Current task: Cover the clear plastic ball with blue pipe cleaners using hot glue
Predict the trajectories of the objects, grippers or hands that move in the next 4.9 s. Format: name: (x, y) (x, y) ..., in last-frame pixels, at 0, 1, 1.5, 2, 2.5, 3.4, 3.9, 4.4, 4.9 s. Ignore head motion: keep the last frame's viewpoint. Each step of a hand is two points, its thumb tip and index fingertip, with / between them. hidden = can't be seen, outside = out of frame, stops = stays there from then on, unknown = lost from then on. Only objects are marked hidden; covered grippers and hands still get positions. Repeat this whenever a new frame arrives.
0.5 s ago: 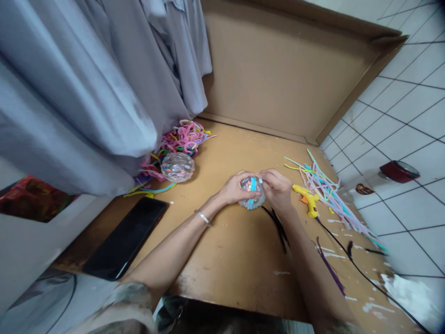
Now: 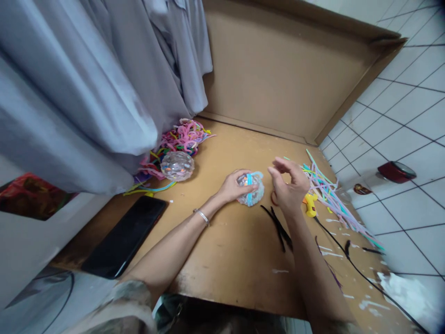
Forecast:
yellow hot glue gun: (309, 201) (309, 201) (309, 201) (308, 196) (308, 185) (293, 183) stops
left hand: (256, 188)/(253, 174) (255, 186)/(251, 173) (254, 204)/(253, 175) (256, 197)/(251, 172) (254, 196)/(249, 170) (258, 206)/(260, 179) stops
right hand: (272, 168)/(272, 162) (244, 196)/(250, 172) (249, 191)/(251, 174) (299, 194)/(313, 196) (303, 192)/(314, 189) (288, 187)/(295, 188) stops

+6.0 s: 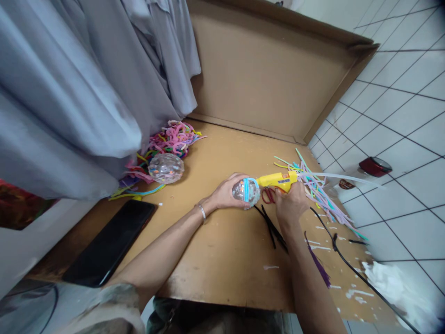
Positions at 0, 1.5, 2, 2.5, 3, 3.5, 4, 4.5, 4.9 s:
yellow hot glue gun: (280, 181) (279, 181) (279, 180) (279, 181) (279, 181) (279, 181) (279, 181) (288, 184) (286, 188)
right hand: (279, 186)/(283, 188) (278, 185)/(283, 188) (279, 185)/(283, 187) (278, 185)/(282, 189) (279, 185)/(283, 188) (278, 185)/(282, 189) (279, 186)/(282, 188) (282, 185)/(292, 190) (283, 186)/(288, 187)

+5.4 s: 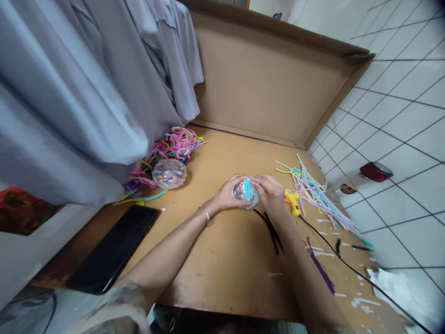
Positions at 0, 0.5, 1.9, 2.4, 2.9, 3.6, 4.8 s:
left hand: (251, 205)/(251, 180) (251, 204)/(252, 180) (252, 204)/(253, 183) (252, 204)/(253, 184) (252, 204)/(253, 182) (252, 204)/(253, 185) (251, 210)/(254, 189)

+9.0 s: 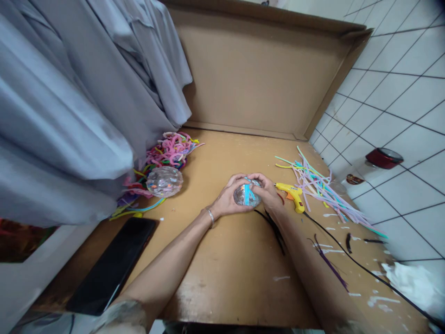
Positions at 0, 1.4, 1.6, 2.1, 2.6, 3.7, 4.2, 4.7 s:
right hand: (249, 187)/(249, 179) (257, 174)/(248, 181) (257, 175)/(249, 183) (256, 176)/(249, 184) (250, 187)/(250, 181) (249, 193)/(250, 180) (249, 193)/(250, 180) (250, 197)/(248, 174)

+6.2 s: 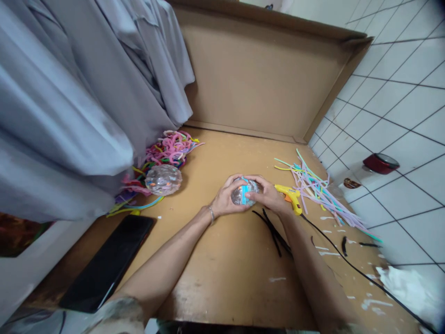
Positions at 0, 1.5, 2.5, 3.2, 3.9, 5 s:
left hand: (248, 207)/(247, 185) (245, 203)/(245, 182) (248, 201)/(244, 181) (247, 205)/(245, 183) (248, 218)/(250, 200) (248, 210)/(248, 189)
right hand: (245, 195)/(243, 180) (242, 198)/(241, 180) (245, 189)/(242, 186) (247, 189)/(245, 188) (256, 177)/(243, 186) (259, 175)/(243, 183)

